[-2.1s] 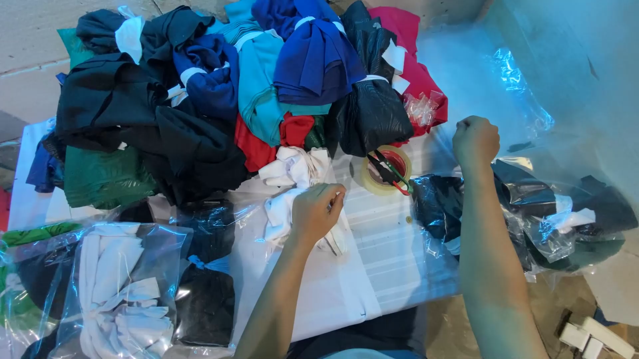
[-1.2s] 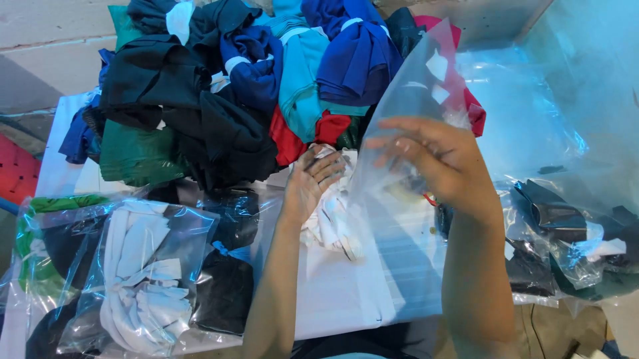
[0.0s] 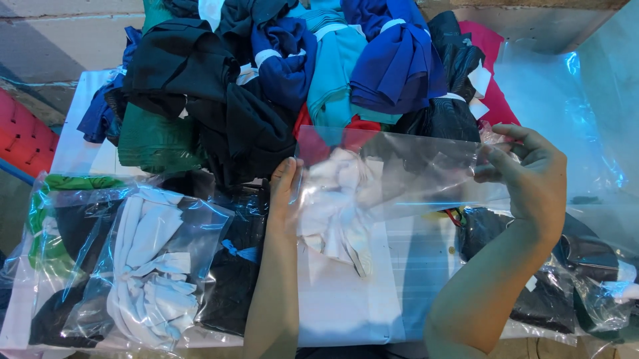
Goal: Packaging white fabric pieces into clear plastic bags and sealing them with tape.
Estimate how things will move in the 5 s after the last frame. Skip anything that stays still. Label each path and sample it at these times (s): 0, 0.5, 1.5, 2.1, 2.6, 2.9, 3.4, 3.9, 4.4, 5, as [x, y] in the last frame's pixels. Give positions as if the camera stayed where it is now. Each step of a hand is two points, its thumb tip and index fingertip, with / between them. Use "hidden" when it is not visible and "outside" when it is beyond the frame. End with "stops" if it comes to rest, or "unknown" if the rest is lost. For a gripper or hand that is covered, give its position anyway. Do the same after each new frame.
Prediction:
clear plastic bag: [384, 179] [343, 177] [361, 185] [330, 195] [376, 221] [434, 208] [403, 212] [388, 215] [368, 198] [354, 192]
left hand: [291, 163]/[296, 160] [255, 147]/[274, 160] [324, 151]/[321, 170] [269, 174]/[276, 185] [336, 189]/[350, 164] [395, 190]/[415, 150] [401, 183]/[411, 154] [399, 171]/[401, 151] [393, 169]/[399, 164] [416, 189]/[399, 159]
right hand: [486, 148]/[492, 130] [433, 144]/[450, 127] [403, 168]/[397, 155] [393, 176]/[383, 161] [390, 155]/[367, 147] [513, 240]/[495, 157] [445, 187]/[447, 175] [412, 155]/[408, 143] [412, 172]/[403, 171] [405, 162]/[397, 160]

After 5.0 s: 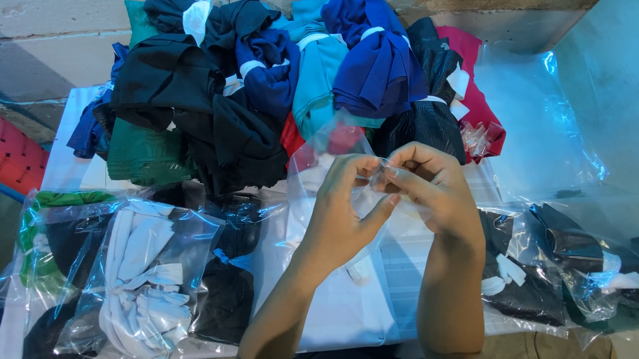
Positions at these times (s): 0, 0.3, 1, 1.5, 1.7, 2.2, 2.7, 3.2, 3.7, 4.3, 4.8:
clear plastic bag: [337, 199] [335, 205] [334, 232] [332, 252] [330, 258] [338, 253] [341, 253] [338, 259] [332, 264] [338, 264] [314, 255]
left hand: [397, 193]/[379, 165] [374, 189]/[371, 163] [347, 197]/[363, 171] [346, 202]/[367, 178] [342, 203]/[364, 179] [336, 207]/[357, 186] [335, 200]/[352, 194] [368, 205]/[355, 225] [354, 206]/[339, 229] [352, 208]/[340, 220] [322, 179]/[326, 192]
right hand: [386, 167]/[378, 166] [380, 170]/[375, 166] [380, 181]/[377, 185] [386, 190]/[380, 190] [389, 193]/[382, 194] [408, 199]/[400, 202] [394, 191]/[391, 194] [400, 197]/[388, 208] [407, 210]/[395, 214] [415, 217]/[405, 218] [423, 216]/[415, 225]

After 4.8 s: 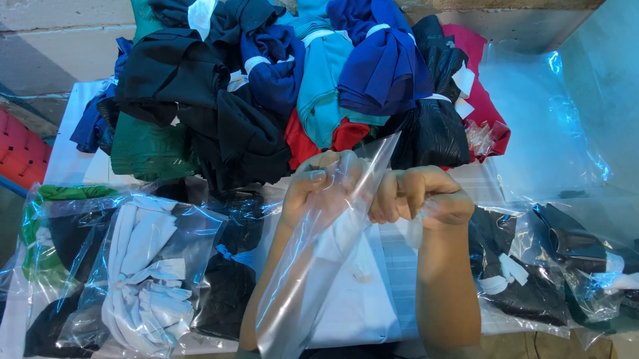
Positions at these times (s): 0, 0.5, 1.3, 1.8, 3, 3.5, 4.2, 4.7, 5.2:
clear plastic bag: [318, 249] [322, 239] [345, 238] [346, 237] [356, 239] [335, 196] [334, 168] [346, 170] [390, 162]
small torn plastic strip: [416, 227] [486, 133] [476, 132] [480, 135] hidden hidden hidden hidden hidden
left hand: [326, 173]/[330, 187] [313, 156]/[329, 162] [343, 163]/[355, 179] [347, 165]/[361, 181] [336, 161]/[337, 199] [324, 144]/[325, 152] [361, 176]/[375, 169] [426, 219]/[425, 230] [455, 265]/[473, 245]
right hand: [427, 211]/[419, 220] [503, 129]/[505, 125] [475, 135]/[473, 137] [482, 133]/[508, 134] [389, 176]/[389, 177] [432, 158]/[416, 156] [370, 184]/[350, 183] [418, 185]/[339, 122] [437, 118]/[383, 91]

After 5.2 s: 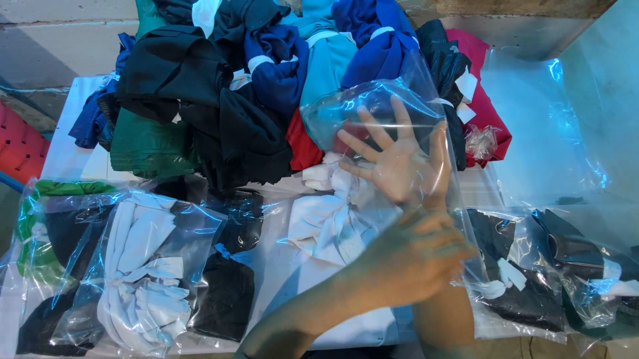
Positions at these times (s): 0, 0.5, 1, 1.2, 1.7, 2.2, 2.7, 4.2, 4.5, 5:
clear plastic bag: [394, 165] [387, 173] [344, 128] [336, 144] [312, 182] [263, 158] [251, 178] [282, 248] [284, 249] [295, 228]
white fabric bundle: [332, 214] [332, 214] [332, 214] [332, 214] [332, 214] [332, 214] [349, 211] [414, 162] [413, 165] [421, 166]
left hand: [458, 269]/[476, 250] [308, 140]/[310, 155] [226, 131]/[241, 144] [243, 135]/[213, 118] [393, 186]/[404, 162] [297, 139]/[298, 115] [305, 149]/[298, 114] [368, 226]/[343, 218] [364, 225]/[351, 218] [356, 190]/[354, 191]
right hand: [443, 122]/[389, 94] [404, 142]/[346, 136] [519, 135]/[436, 121] [431, 142]/[414, 130] [417, 145]/[389, 128] [369, 178]/[371, 174] [353, 189]/[362, 172] [446, 145]/[432, 119] [442, 149]/[426, 121] [430, 159]/[412, 131]

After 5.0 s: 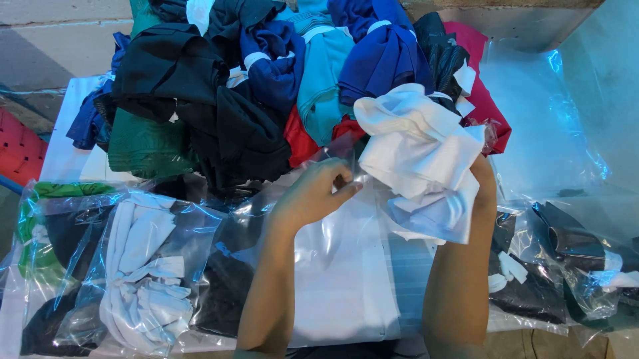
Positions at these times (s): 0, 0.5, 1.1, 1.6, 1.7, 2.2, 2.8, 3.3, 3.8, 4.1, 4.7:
clear plastic bag: [295, 224] [278, 114] [378, 138] [370, 148] [372, 147] [370, 155] [380, 161] [362, 162] [361, 182] [338, 172] [346, 167]
white fabric bundle: [419, 160] [383, 217] [368, 152] [360, 157] [362, 162] [362, 162] [363, 143] [343, 185] [327, 173] [304, 171] [318, 129]
left hand: [355, 185]/[353, 186] [362, 169]/[359, 173] [458, 264]/[450, 261] [332, 118]/[295, 123] [331, 116]/[313, 116] [357, 144]/[337, 117] [373, 153]/[358, 132] [250, 144]/[325, 139] [250, 135]/[330, 135] [253, 134]/[326, 125] [268, 160]/[312, 146]
right hand: [428, 152]/[411, 125] [353, 182]/[339, 161] [354, 171]/[350, 136] [359, 168]/[367, 125] [358, 166]/[370, 120] [362, 170]/[372, 136] [371, 168]/[374, 131] [386, 199]/[372, 182] [350, 161]/[344, 146] [332, 169]/[321, 159] [329, 172]/[326, 154]

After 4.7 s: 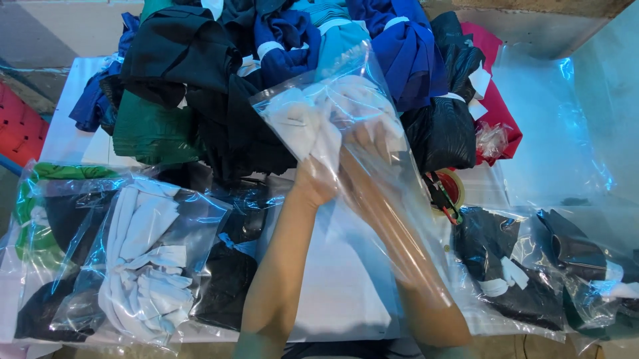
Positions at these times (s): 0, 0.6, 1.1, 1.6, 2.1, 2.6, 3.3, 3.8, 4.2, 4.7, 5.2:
clear plastic bag: [354, 165] [349, 147] [354, 132] [390, 130] [401, 124] [357, 139] [366, 146] [367, 146] [372, 142] [376, 135] [360, 149]
white fabric bundle: [329, 125] [315, 128] [314, 127] [325, 128] [376, 159] [353, 182] [352, 193] [350, 194] [355, 189] [361, 182] [348, 197]
left hand: [275, 153]/[321, 141] [268, 162]/[303, 147] [289, 147]/[329, 122] [298, 137]/[338, 105] [309, 141]/[343, 119] [331, 131]/[339, 162] [323, 133]/[330, 138] [318, 138]/[321, 132] [317, 131]/[334, 125] [333, 145]/[332, 146] [321, 137]/[332, 141]
right hand: [337, 169]/[335, 150] [391, 173]/[379, 137] [527, 138]/[491, 146] [413, 169]/[369, 131] [425, 145]/[406, 119] [410, 144]/[393, 153] [420, 144]/[410, 140] [416, 147]/[406, 140] [429, 143]/[416, 140] [425, 135]/[413, 129] [396, 157]/[389, 150]

